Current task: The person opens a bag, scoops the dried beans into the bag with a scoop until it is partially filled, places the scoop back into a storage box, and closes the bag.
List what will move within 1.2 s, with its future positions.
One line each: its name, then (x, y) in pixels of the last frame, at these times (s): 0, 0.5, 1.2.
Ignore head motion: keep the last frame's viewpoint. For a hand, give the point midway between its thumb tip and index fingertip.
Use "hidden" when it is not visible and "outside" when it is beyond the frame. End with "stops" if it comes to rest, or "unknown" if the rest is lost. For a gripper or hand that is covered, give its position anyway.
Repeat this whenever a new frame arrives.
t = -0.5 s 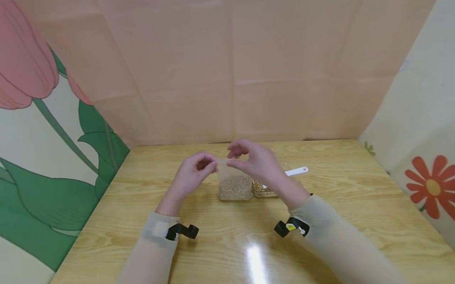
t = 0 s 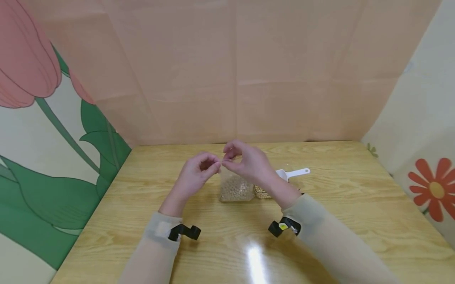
right hand: (231, 159) (233, 160) (245, 160)

